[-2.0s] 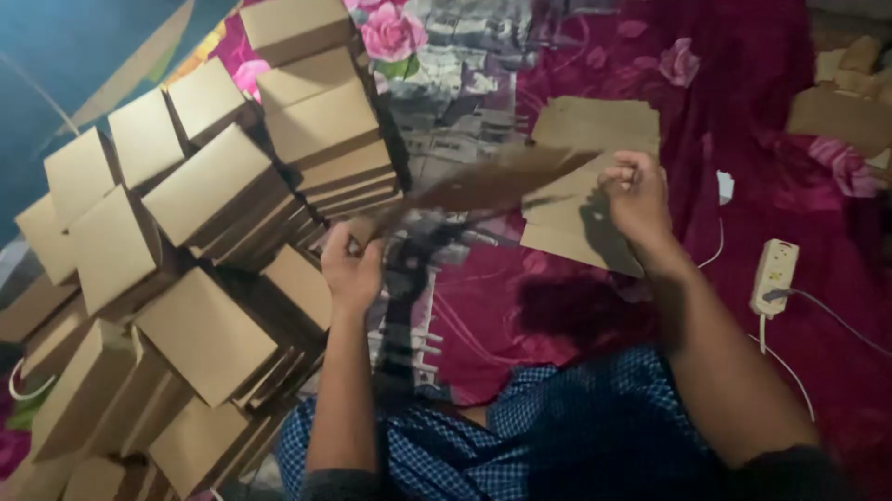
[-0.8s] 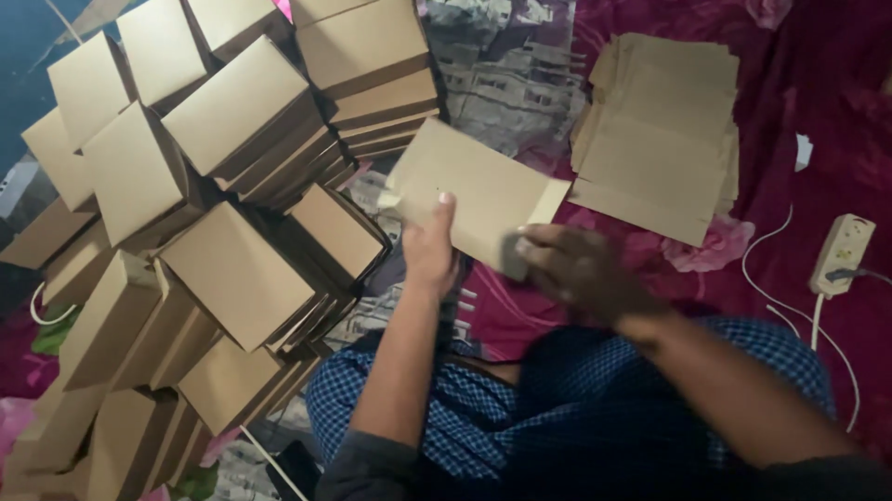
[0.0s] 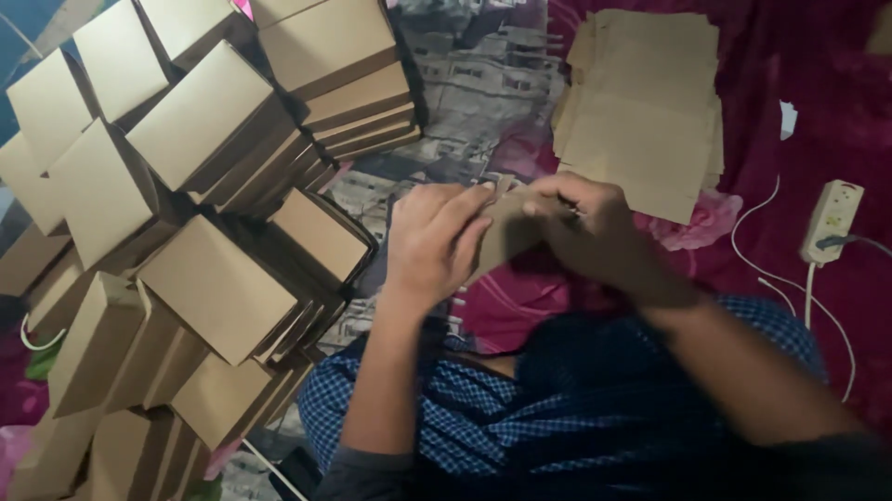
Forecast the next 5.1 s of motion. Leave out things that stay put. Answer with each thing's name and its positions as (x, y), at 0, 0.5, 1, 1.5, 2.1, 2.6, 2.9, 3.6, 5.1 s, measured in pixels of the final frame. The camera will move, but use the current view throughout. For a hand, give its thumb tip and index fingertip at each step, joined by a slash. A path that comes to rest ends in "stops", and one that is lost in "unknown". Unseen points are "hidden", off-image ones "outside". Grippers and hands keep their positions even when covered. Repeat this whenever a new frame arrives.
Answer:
brown cardboard box blank: (505, 227) (509, 230) (505, 212) (497, 230) (484, 199) (471, 200) (478, 203) (475, 209) (505, 243)
left hand: (492, 220)/(493, 188) (484, 214)/(503, 212) (475, 204)/(499, 209) (483, 202)/(455, 197) (496, 221)/(473, 209) (505, 220)/(493, 216) (510, 222)/(502, 216) (506, 235)/(494, 233) (499, 216)/(495, 209)
right hand: (523, 204)/(526, 200) (520, 201)/(517, 193) (518, 205)/(516, 200) (517, 205)/(517, 200) (507, 217)/(521, 205) (513, 215)/(520, 210) (525, 206)/(525, 212) (522, 218)/(519, 221) (533, 211)/(522, 183)

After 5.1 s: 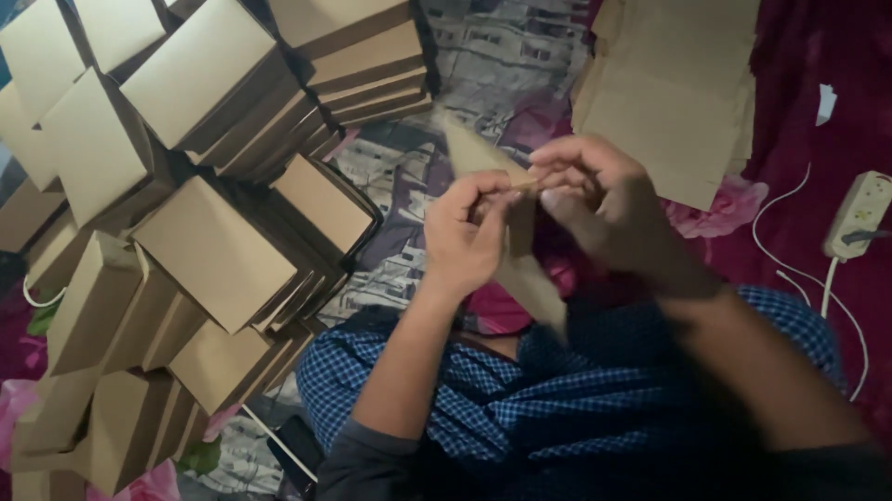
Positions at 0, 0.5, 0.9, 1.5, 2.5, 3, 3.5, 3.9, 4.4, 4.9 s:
brown cardboard box blank: (516, 223) (539, 144) (543, 191) (493, 197) (483, 181) (496, 212) (512, 204) (507, 185) (526, 163) (530, 156)
left hand: (511, 193)/(507, 186) (595, 264)/(580, 260) (527, 207)/(506, 146) (499, 185)/(493, 165) (511, 193)/(504, 180) (509, 191)/(505, 172) (504, 182)/(509, 180) (498, 174)/(495, 170) (491, 179)/(500, 178) (503, 181)/(506, 181)
right hand: (549, 189)/(538, 158) (570, 156)/(574, 109) (584, 149)/(560, 133) (524, 196)/(506, 181) (520, 171)/(515, 178) (532, 183)/(518, 170) (549, 174)/(532, 176) (538, 176)/(526, 172) (532, 174)/(555, 159) (525, 181)/(550, 146)

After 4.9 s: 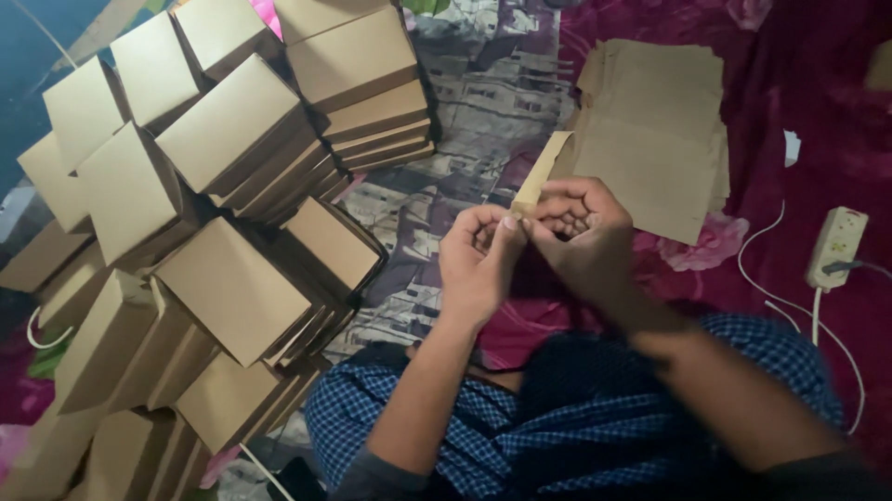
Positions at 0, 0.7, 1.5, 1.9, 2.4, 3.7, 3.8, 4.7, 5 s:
brown cardboard box blank: (530, 195) (535, 201) (532, 202) (529, 197) (526, 193) (515, 194) (516, 192) (513, 204) (516, 201)
right hand: (526, 217)/(548, 186) (536, 234)/(531, 204) (534, 229)/(529, 211) (526, 230)/(531, 197) (537, 222)/(533, 200) (525, 228)/(512, 208) (526, 224)/(516, 207) (522, 233)/(532, 199) (522, 229)/(536, 194)

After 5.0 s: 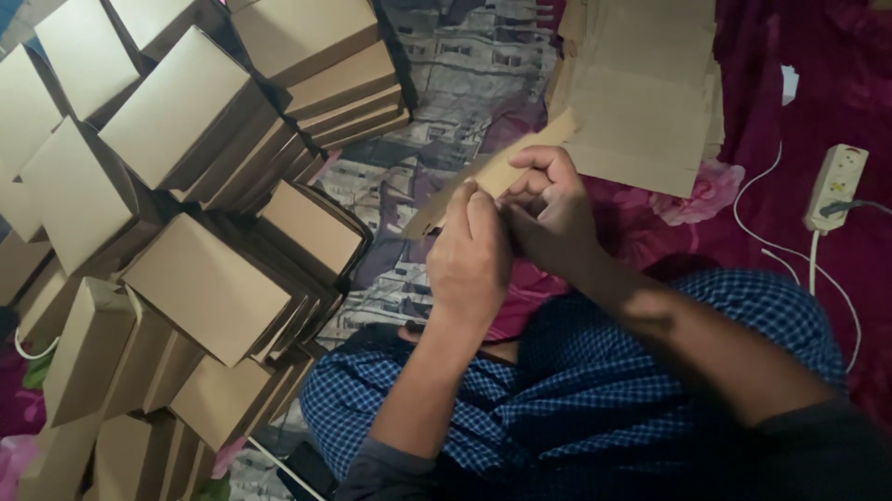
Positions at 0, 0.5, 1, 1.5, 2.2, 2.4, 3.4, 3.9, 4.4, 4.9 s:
brown cardboard box blank: (491, 175) (507, 176) (506, 175) (514, 174) (500, 207) (500, 213) (456, 186) (412, 172) (430, 183) (465, 201)
left hand: (490, 196)/(484, 194) (489, 192)/(483, 190) (485, 189)/(487, 191) (495, 189)/(489, 174) (478, 193)/(484, 207) (506, 208)/(502, 193) (415, 171)/(416, 168) (447, 184)/(433, 172) (478, 193)/(462, 197) (464, 207)/(442, 215)
right hand: (501, 204)/(513, 165) (504, 193)/(525, 156) (508, 198)/(526, 161) (507, 196)/(523, 163) (495, 209)/(504, 164) (499, 222)/(486, 181) (533, 210)/(538, 209) (481, 255)/(493, 197) (494, 227)/(490, 157) (488, 209)/(501, 172)

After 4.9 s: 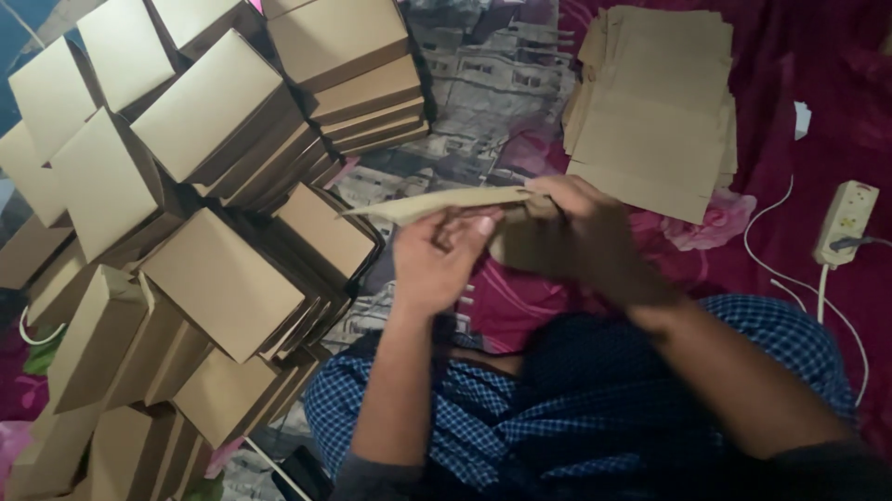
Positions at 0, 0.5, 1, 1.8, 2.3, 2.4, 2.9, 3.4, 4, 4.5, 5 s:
brown cardboard box blank: (488, 212) (491, 235) (490, 216) (500, 202) (503, 197) (509, 195) (508, 176) (508, 176) (548, 165) (591, 191) (596, 208)
left hand: (488, 217)/(465, 224) (485, 209)/(470, 191) (465, 204)/(456, 195) (494, 222)/(505, 198) (482, 205)/(478, 188) (482, 205)/(465, 206) (469, 206)/(473, 182) (481, 210)/(483, 201) (503, 223)/(499, 220) (513, 217)/(508, 215) (510, 211)/(501, 211)
right hand: (511, 221)/(524, 186) (524, 209)/(512, 199) (543, 197)/(529, 189) (537, 207)/(521, 193) (550, 205)/(534, 185) (554, 196)/(543, 187) (559, 197)/(542, 185) (541, 188)/(512, 201) (529, 198)/(551, 190) (532, 207)/(538, 209) (530, 210)/(533, 199)

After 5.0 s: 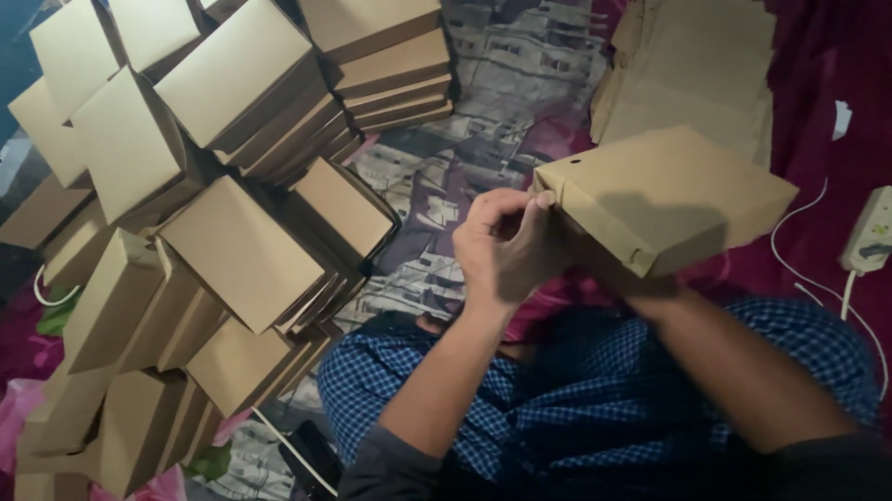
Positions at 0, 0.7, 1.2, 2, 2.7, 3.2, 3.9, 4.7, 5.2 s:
brown cardboard box blank: (634, 202) (629, 202) (623, 188) (622, 206) (535, 200) (541, 199) (546, 191) (497, 177) (519, 178)
left hand: (543, 199)/(534, 199) (540, 196)/(537, 201) (535, 189)/(529, 173) (523, 200)/(524, 176) (529, 207)/(529, 190) (527, 202)/(522, 186) (528, 202)/(528, 187) (445, 191)/(440, 149) (501, 192)/(473, 147)
right hand: (563, 199)/(565, 189) (605, 211)/(601, 208) (617, 227)/(612, 225) (553, 212)/(548, 212) (538, 215)/(540, 182) (546, 210)/(551, 194) (554, 220)/(536, 213) (527, 230)/(533, 233) (547, 229)/(527, 213)

